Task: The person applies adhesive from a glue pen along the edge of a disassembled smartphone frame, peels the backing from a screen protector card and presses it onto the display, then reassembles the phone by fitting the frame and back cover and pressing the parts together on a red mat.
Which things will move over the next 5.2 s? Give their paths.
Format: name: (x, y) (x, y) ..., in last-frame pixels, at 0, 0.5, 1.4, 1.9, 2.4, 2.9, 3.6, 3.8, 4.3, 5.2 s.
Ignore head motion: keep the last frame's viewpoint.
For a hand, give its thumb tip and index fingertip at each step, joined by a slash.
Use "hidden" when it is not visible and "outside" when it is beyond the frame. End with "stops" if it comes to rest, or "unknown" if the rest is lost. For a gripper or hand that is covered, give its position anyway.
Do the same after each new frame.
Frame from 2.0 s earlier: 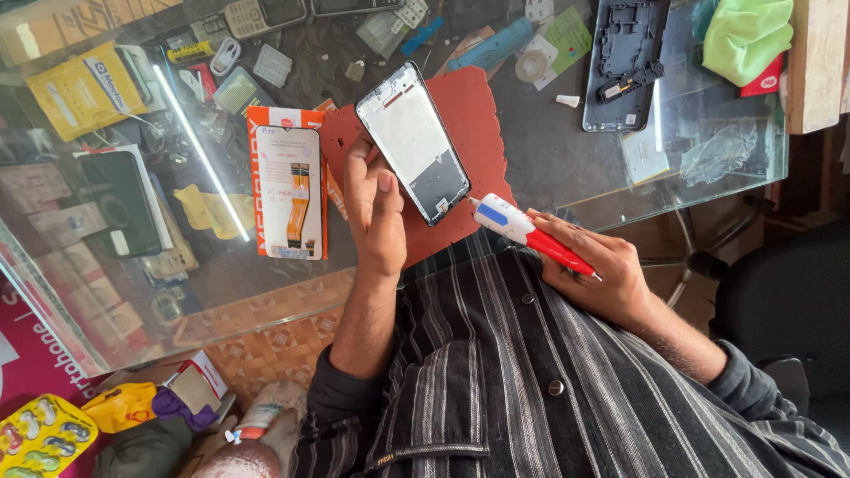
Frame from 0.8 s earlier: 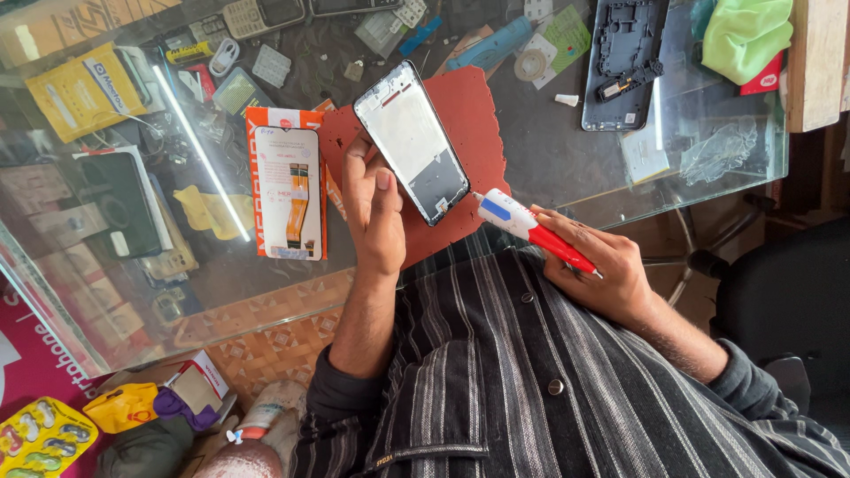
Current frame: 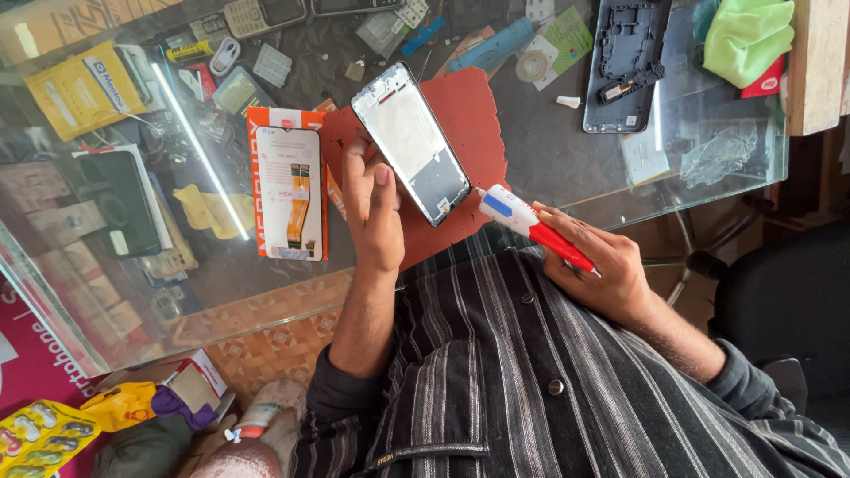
smartphone frame with silver and black plate: (410, 143) (400, 145) (392, 146) (392, 146) (392, 146) (392, 146) (392, 146) (392, 146) (392, 146) (404, 140)
red and white glue tube: (535, 228) (564, 183) (458, 243) (467, 245) (467, 241) (467, 232) (456, 230) (483, 202) (704, 77) (700, 71)
small white glue cap: (568, 101) (568, 101) (534, 154) (529, 235) (525, 231) (512, 224) hidden hidden hidden (718, 155)
left hand: (381, 165)/(376, 123) (385, 161)/(365, 139) (496, 228)/(475, 215) (498, 239)/(474, 219) (499, 233)/(475, 215) (486, 231)/(457, 214) (471, 226)/(459, 218) (493, 202)/(503, 166) (346, 227)/(354, 210) (400, 193)/(408, 174)
right hand: (549, 246)/(546, 209) (562, 198)/(582, 153) (536, 161)/(534, 144) (538, 223)/(532, 215) (535, 217)/(530, 208) (529, 216)/(524, 202) (512, 217)/(538, 227) (568, 182)/(559, 217) (754, 126)/(718, 163) (466, 170)/(467, 130)

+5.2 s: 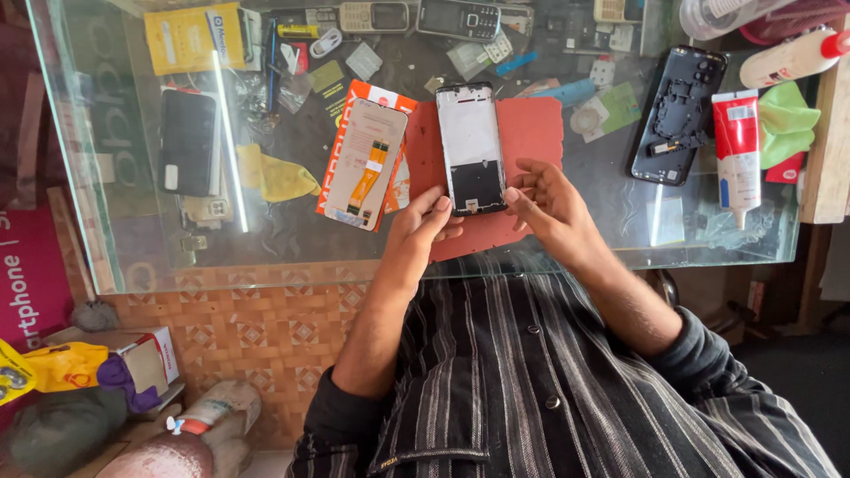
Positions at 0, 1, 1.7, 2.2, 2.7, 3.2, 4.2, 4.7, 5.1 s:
smartphone frame with silver and black plate: (470, 149) (466, 128) (447, 132) (451, 115) (432, 129) (465, 197) (473, 204) (483, 206) (482, 206)
replacement phone screen with orange flex cable: (365, 165) (363, 177) (592, 60) (574, 271) (684, 177) (664, 170) (608, 221) (599, 222) (597, 222)
left hand: (444, 200)/(449, 189) (468, 211)/(447, 181) (478, 184)/(415, 152) (472, 161)/(404, 124) (440, 159)/(376, 115) (419, 241)/(413, 157) (427, 265)/(415, 160) (439, 267)/(430, 161) (436, 268)/(425, 161)
right hand: (510, 193)/(515, 162) (376, 188)/(391, 102) (666, 4)/outside (623, 230)/(537, 237) (659, 232)/(698, 102) (633, 270)/(653, 135) (615, 284)/(592, 169) (608, 287)/(583, 175) (605, 283)/(579, 178)

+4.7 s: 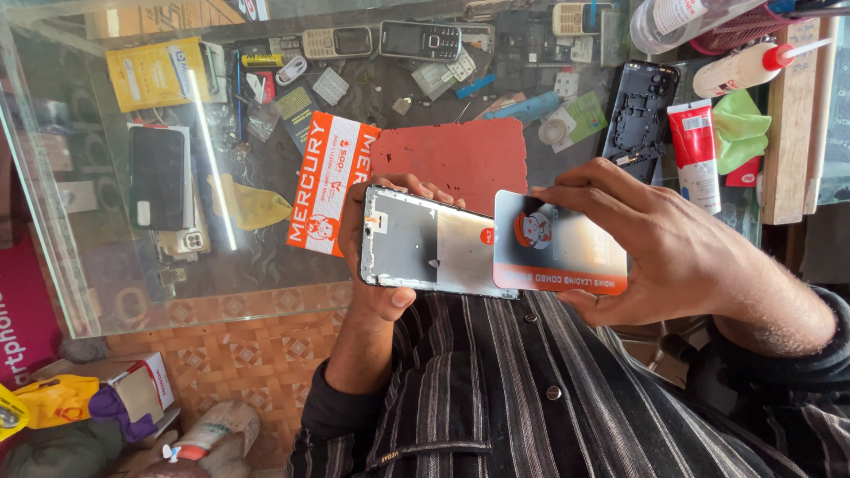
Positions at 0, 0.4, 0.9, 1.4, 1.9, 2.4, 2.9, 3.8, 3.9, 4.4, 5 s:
smartphone frame with silver and black plate: (438, 243) (437, 244) (431, 236) (401, 232) (401, 232) (408, 234) (425, 243) (433, 250) (432, 251) (434, 260) (442, 259)
replacement phone screen with orange flex cable: (560, 243) (559, 243) (573, 201) (620, 114) (614, 127) (665, 118) (639, 188) (571, 253) (572, 253) (571, 249) (564, 244)
left hand: (408, 296)/(396, 189) (404, 297)/(390, 189) (394, 285)/(387, 179) (358, 282)/(355, 178) (357, 282)/(353, 177) (370, 282)/(367, 182) (392, 294)/(378, 190) (403, 309)/(390, 192) (402, 312)/(390, 192) (402, 327)/(390, 200) (416, 320)/(396, 194)
right hand: (578, 301)/(547, 193) (575, 298)/(544, 195) (597, 258)/(563, 153) (681, 126)/(602, 88) (613, 214)/(592, 94) (696, 180)/(664, 82) (638, 278)/(640, 136) (593, 318)/(552, 193) (596, 319)/(551, 192) (586, 309)/(542, 187) (586, 309)/(546, 183)

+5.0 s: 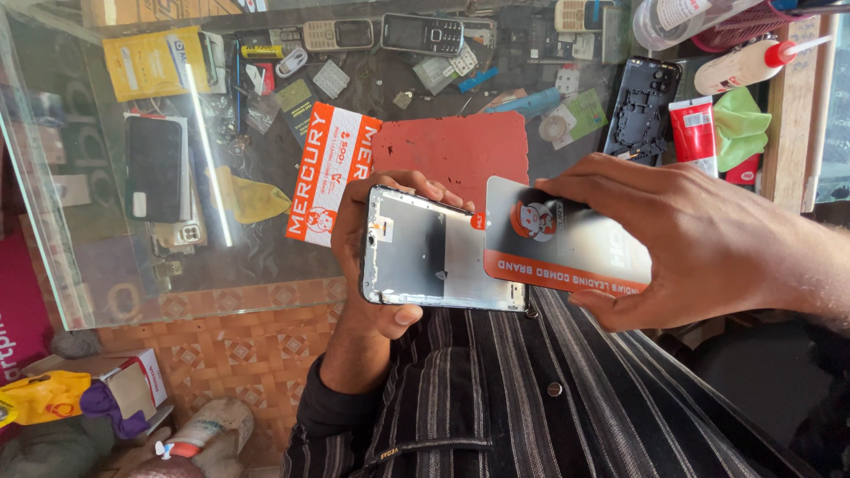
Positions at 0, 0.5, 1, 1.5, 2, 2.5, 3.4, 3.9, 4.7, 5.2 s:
smartphone frame with silver and black plate: (444, 251) (454, 242) (467, 235) (467, 233) (465, 233) (454, 226) (477, 241) (486, 254) (463, 256) (468, 243)
replacement phone screen with orange flex cable: (566, 239) (535, 215) (517, 204) (512, 205) (510, 210) (505, 222) (516, 241) (520, 257) (511, 260) (477, 228)
left hand: (417, 312)/(398, 186) (436, 293)/(419, 183) (462, 278)/(447, 183) (465, 274)/(447, 174) (467, 273)/(449, 174) (473, 267)/(454, 179) (509, 295)/(478, 179) (519, 317)/(486, 193) (497, 330)/(477, 198) (400, 203)/(457, 162)
right hand: (587, 304)/(548, 177) (553, 283)/(534, 163) (532, 274)/(518, 163) (528, 274)/(515, 166) (525, 276)/(511, 168) (525, 287)/(504, 177) (534, 310)/(513, 210) (535, 321)/(510, 237) (527, 336)/(495, 240) (540, 331)/(543, 269)

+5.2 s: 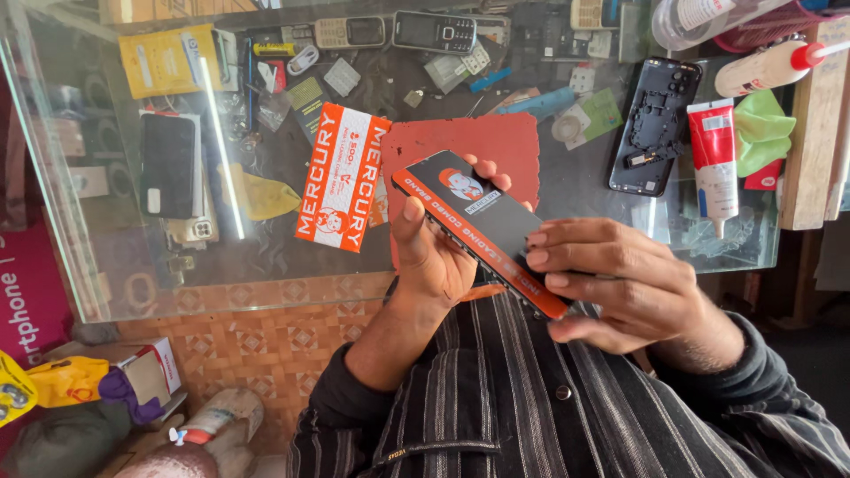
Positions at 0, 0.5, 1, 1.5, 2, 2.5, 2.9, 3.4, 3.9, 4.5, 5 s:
smartphone frame with silver and black plate: (475, 247) (479, 242) (484, 245) (466, 177) (462, 198) (470, 199) (470, 203) (470, 202) (470, 212) (466, 226) (467, 227)
replacement phone screen with orange flex cable: (485, 232) (486, 229) (494, 234) (470, 194) (468, 197) (474, 199) (474, 202) (474, 201) hidden hidden hidden
left hand: (408, 205)/(467, 163) (408, 194)/(471, 164) (407, 189)/(485, 177) (384, 211)/(427, 209) (479, 248)/(461, 203) (485, 229)/(483, 191) (487, 230)/(483, 194) (486, 231)/(483, 189) (485, 220)/(490, 182) (471, 224)/(492, 201) (472, 223)/(491, 202)
right hand: (546, 339)/(551, 276) (536, 292)/(547, 272) (547, 290)/(567, 262) (535, 196)/(534, 173) (514, 201)/(511, 188) (510, 214)/(498, 183) (511, 212)/(499, 182) (514, 207)/(502, 186) (506, 218)/(512, 184) (516, 222)/(519, 202) (515, 222)/(518, 200)

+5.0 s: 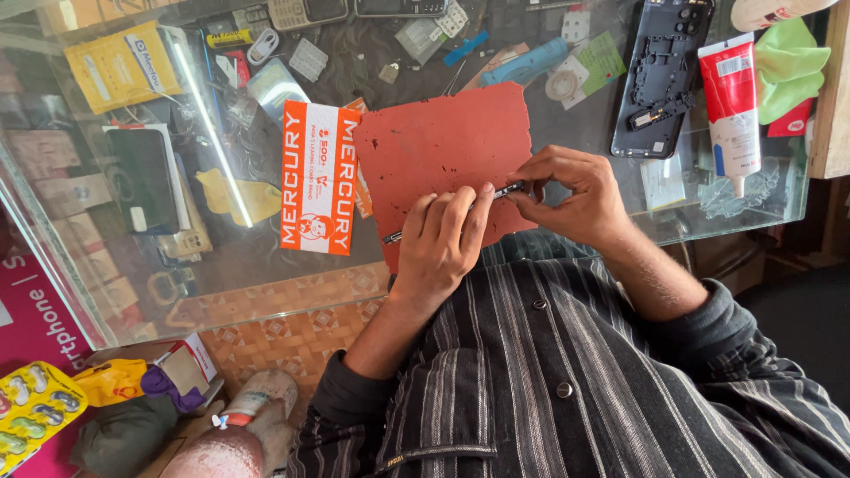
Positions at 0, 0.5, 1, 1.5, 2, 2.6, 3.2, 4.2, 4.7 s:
smartphone frame with silver and black plate: (461, 210) (461, 207) (461, 208) (461, 206) (460, 199) (455, 148) (488, 177) (525, 215) (541, 234)
replacement phone screen with orange flex cable: hidden hidden hidden hidden hidden (474, 156) (505, 201) (529, 204) (541, 227)
left hand: (466, 205)/(483, 181) (477, 202)/(482, 180) (480, 200)/(483, 179) (481, 202)/(481, 179) (481, 207)/(481, 168) (459, 195)/(443, 138) (501, 199)/(491, 163) (524, 247)/(507, 209) (527, 261)/(513, 232)
right hand: (513, 197)/(514, 173) (515, 194)/(517, 172) (514, 195)/(513, 169) (513, 192)/(517, 173) (500, 201)/(492, 166) (502, 198)/(501, 151) (519, 173)/(524, 150) (559, 214)/(546, 186) (559, 235)/(553, 216)

